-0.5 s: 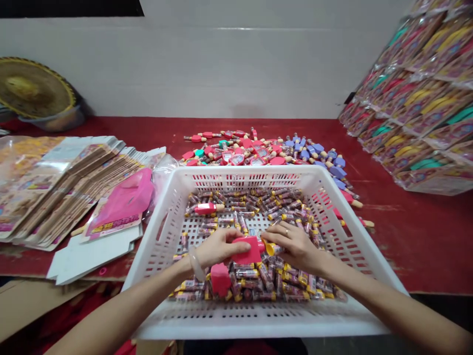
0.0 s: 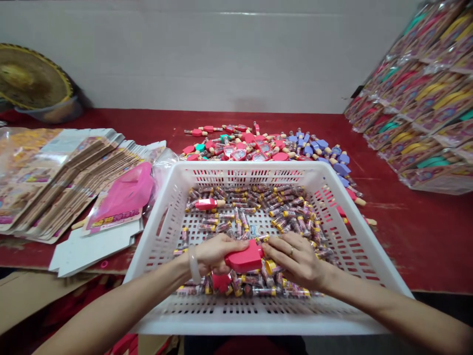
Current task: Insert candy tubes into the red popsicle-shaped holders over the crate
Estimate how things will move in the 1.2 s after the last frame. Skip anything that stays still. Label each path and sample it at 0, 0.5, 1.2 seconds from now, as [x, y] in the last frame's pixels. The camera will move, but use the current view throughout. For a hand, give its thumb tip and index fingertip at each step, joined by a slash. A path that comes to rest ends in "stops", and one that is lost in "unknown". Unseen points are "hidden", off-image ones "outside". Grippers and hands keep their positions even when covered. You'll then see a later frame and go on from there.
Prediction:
red popsicle-shaped holder: [245, 257] [246, 257] [246, 247]
candy tube with yellow cap: [266, 248] [265, 248] [272, 239]
left hand: [250, 241]/[242, 261] [253, 248]/[246, 261] [239, 261]/[242, 246]
right hand: [281, 256]/[262, 247] [282, 263]/[261, 249] [267, 253]/[265, 243]

